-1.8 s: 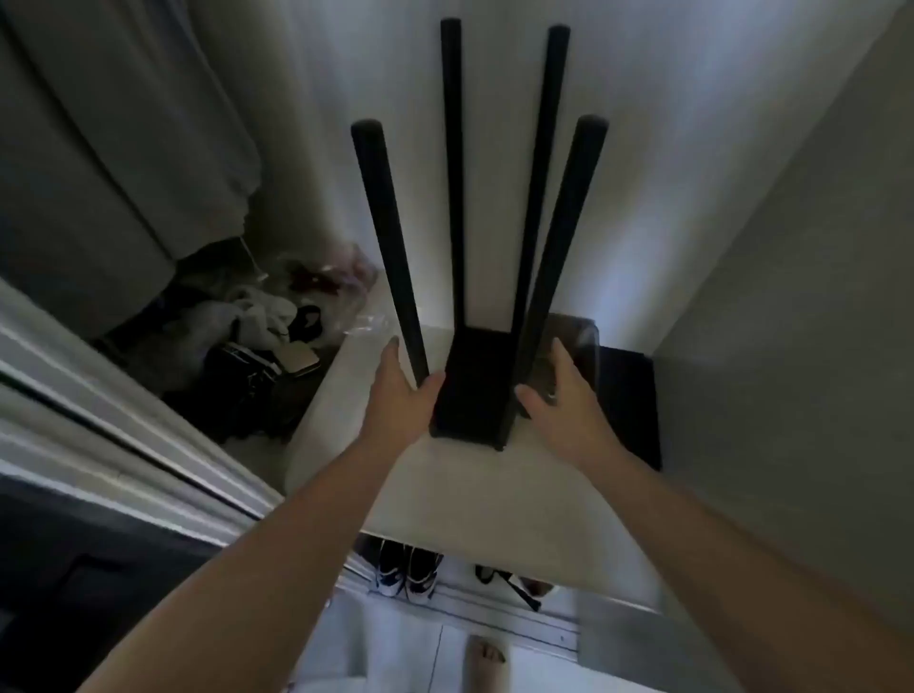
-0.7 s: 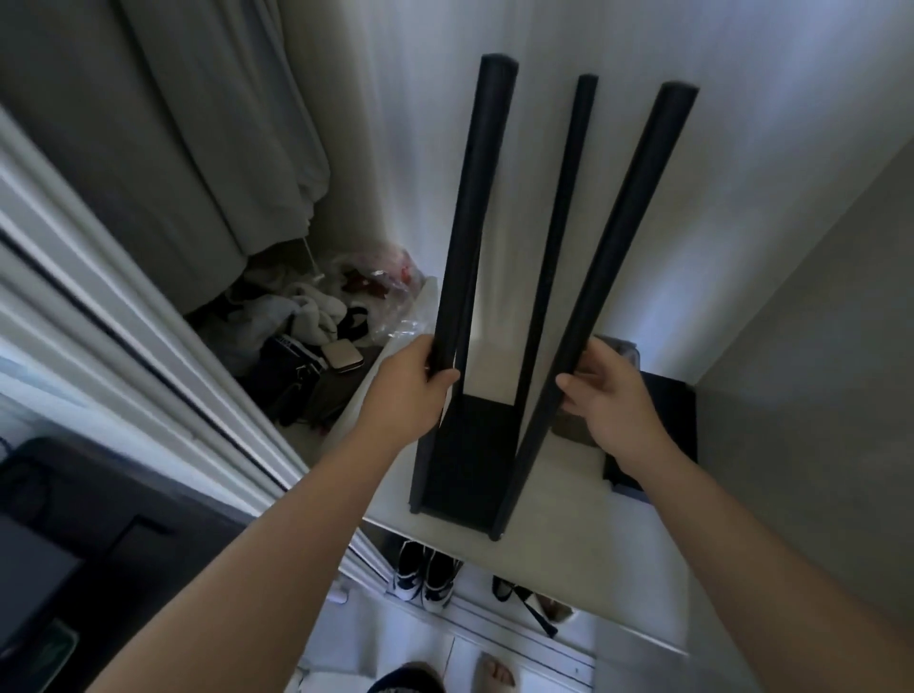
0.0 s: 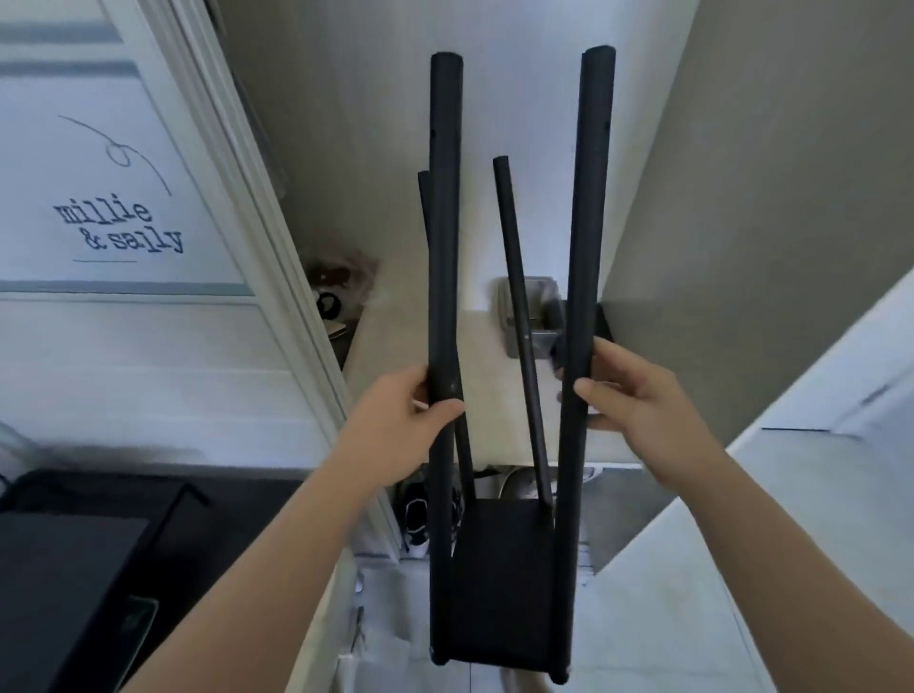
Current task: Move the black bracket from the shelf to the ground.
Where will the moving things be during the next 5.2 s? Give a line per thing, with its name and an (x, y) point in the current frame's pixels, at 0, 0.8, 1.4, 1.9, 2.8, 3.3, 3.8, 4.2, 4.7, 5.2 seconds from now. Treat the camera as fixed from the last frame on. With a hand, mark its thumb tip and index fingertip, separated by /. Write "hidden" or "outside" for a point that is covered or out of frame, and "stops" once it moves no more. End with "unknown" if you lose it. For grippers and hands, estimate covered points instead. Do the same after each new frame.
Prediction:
black four-legged bracket: (501, 564) outside outside outside outside outside outside outside outside outside
left hand: (461, 399)/(461, 389) outside outside outside outside outside outside outside outside outside
right hand: (576, 387)/(561, 342) outside outside outside outside outside unknown

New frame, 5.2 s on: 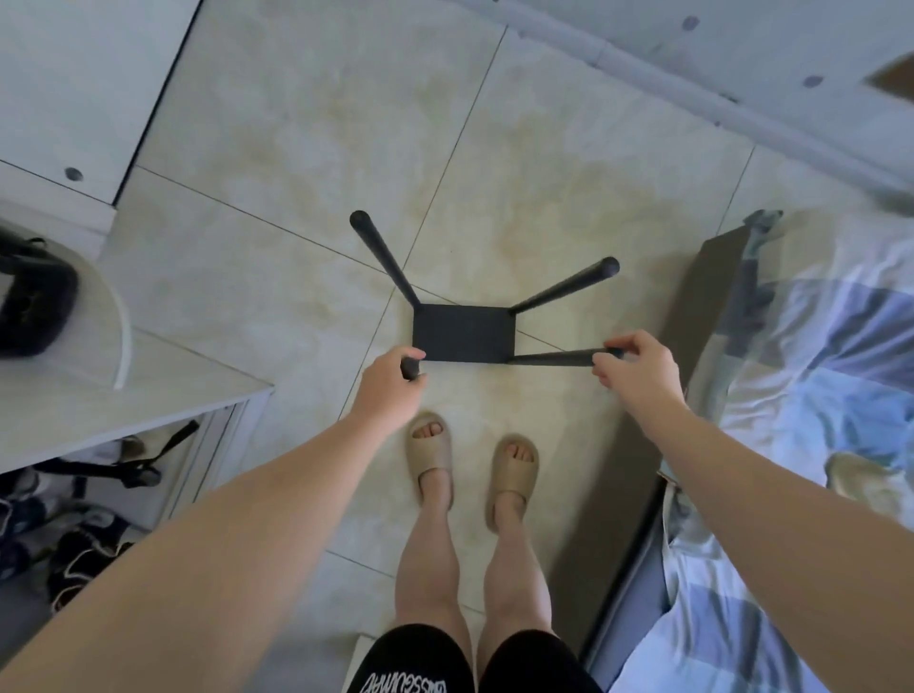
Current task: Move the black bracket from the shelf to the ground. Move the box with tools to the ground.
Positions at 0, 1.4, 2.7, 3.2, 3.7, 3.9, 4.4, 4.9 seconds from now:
translucent gray box with tools: outside outside outside outside outside outside outside (26, 677)
left hand: (415, 377)/(421, 360) outside outside outside outside outside outside outside
right hand: (599, 356)/(603, 344) outside outside outside outside outside outside outside

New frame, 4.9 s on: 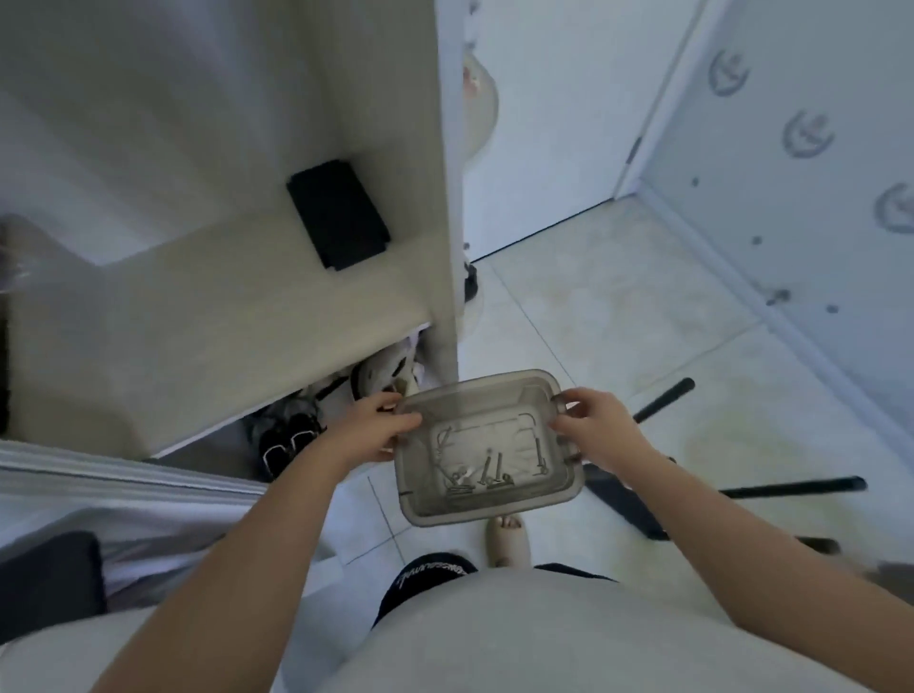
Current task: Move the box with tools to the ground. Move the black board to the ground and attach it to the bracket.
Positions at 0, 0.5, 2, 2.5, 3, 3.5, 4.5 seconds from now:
translucent gray box with tools: (487, 446) (650, 601) (682, 621) (675, 617) stops
left hand: (420, 417)/(409, 400) (578, 539)/(587, 546) (666, 598)/(664, 589) (741, 665)/(726, 623) (795, 657)/(786, 589) (473, 469)/(456, 409) (304, 298)/(284, 285)
right hand: (553, 422)/(550, 405) (735, 662)/(746, 644) (706, 657)/(703, 651) outside outside/(907, 661) (529, 481)/(541, 410) (337, 281)/(335, 249)

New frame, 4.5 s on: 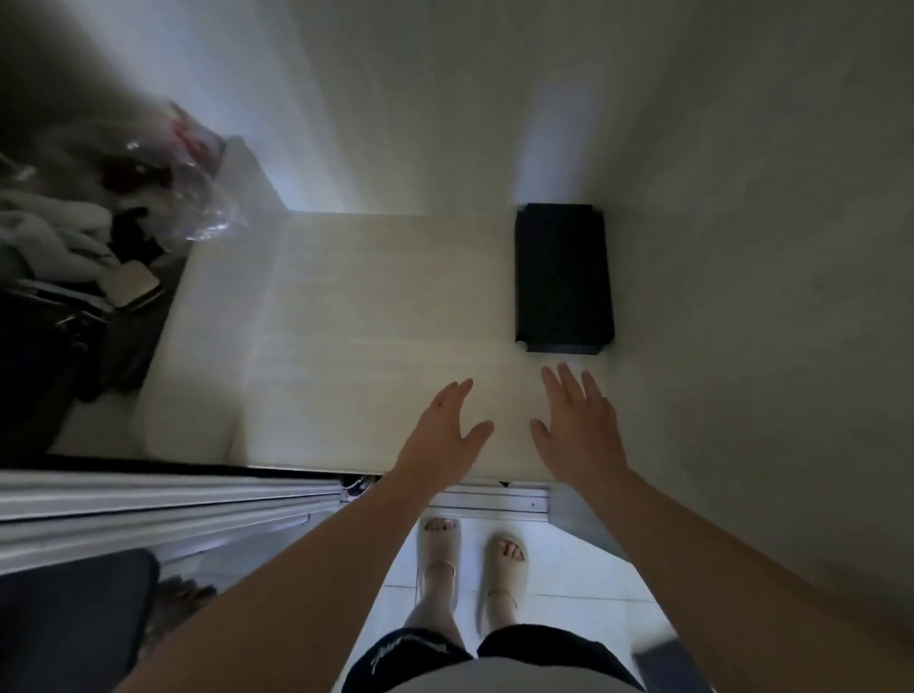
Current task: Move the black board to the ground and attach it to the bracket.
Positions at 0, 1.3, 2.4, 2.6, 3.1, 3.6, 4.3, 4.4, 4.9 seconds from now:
black notched board: (563, 276) (532, 313) outside outside outside outside (588, 669) (588, 676) outside
black notched board: hidden (519, 390) outside outside outside outside hidden hidden hidden
left hand: (489, 421)/(467, 378) (509, 343)/(501, 353) outside outside outside outside outside/(561, 685) outside outside
right hand: (534, 414)/(549, 364) (547, 372)/(573, 346) outside outside outside outside outside/(610, 692) outside outside

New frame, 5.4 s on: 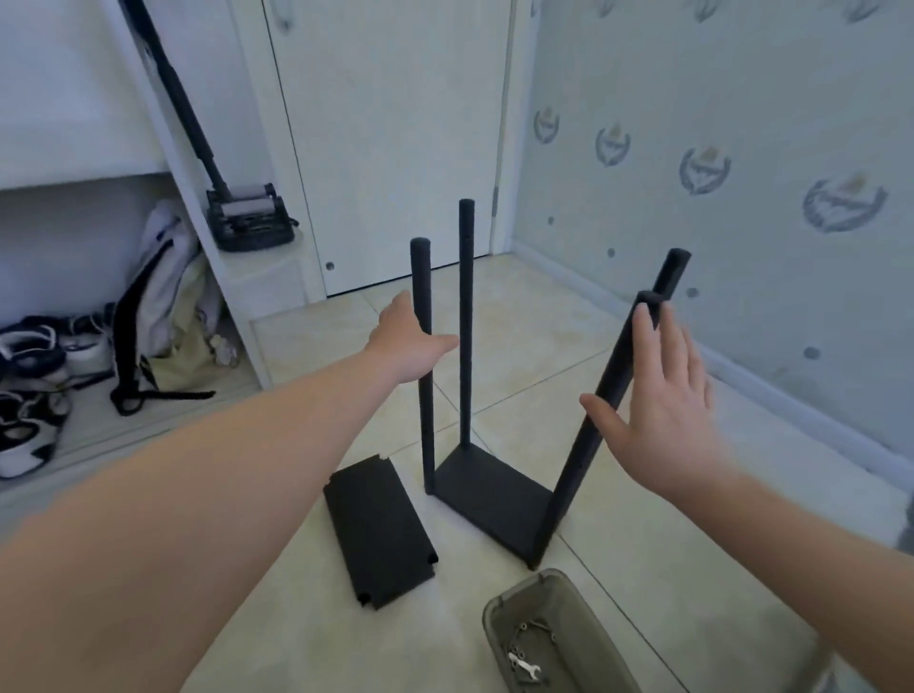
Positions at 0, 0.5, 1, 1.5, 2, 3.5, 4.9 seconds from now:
black four-legged bracket: (494, 497) (498, 496) (454, 468) (178, 606) (140, 677) (174, 653) (174, 653)
black notched board: (378, 529) (378, 529) (378, 529) (378, 529) (378, 529) (378, 529) (416, 500)
left hand: (455, 334)/(406, 291) (443, 291)/(432, 279) (317, 192)/(295, 174) unknown
right hand: (585, 392)/(644, 307) (611, 357)/(616, 337) (599, 259)/(607, 213) (39, 294)/outside (102, 498)/(84, 446) (194, 530)/(212, 476) (454, 521)/(461, 521)

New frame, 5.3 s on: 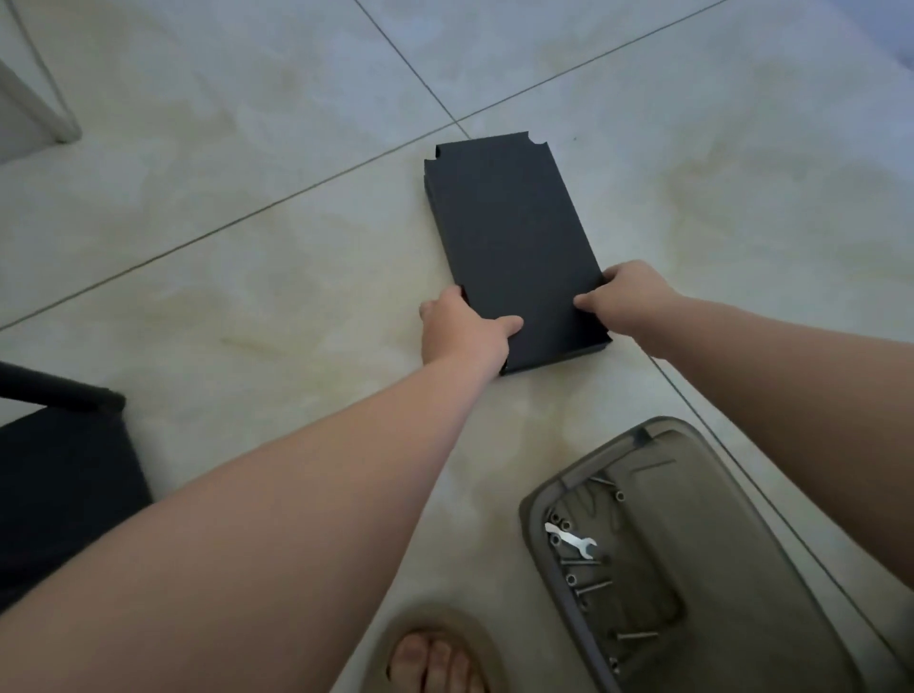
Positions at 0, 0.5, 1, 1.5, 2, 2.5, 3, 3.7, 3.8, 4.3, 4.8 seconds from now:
black notched board: (514, 250) (662, 58) hidden hidden hidden hidden hidden hidden hidden hidden hidden
left hand: (519, 315)/(478, 298) (578, 213)/(528, 131) unknown
right hand: (575, 301)/(584, 303) (710, 198)/(701, 207) unknown

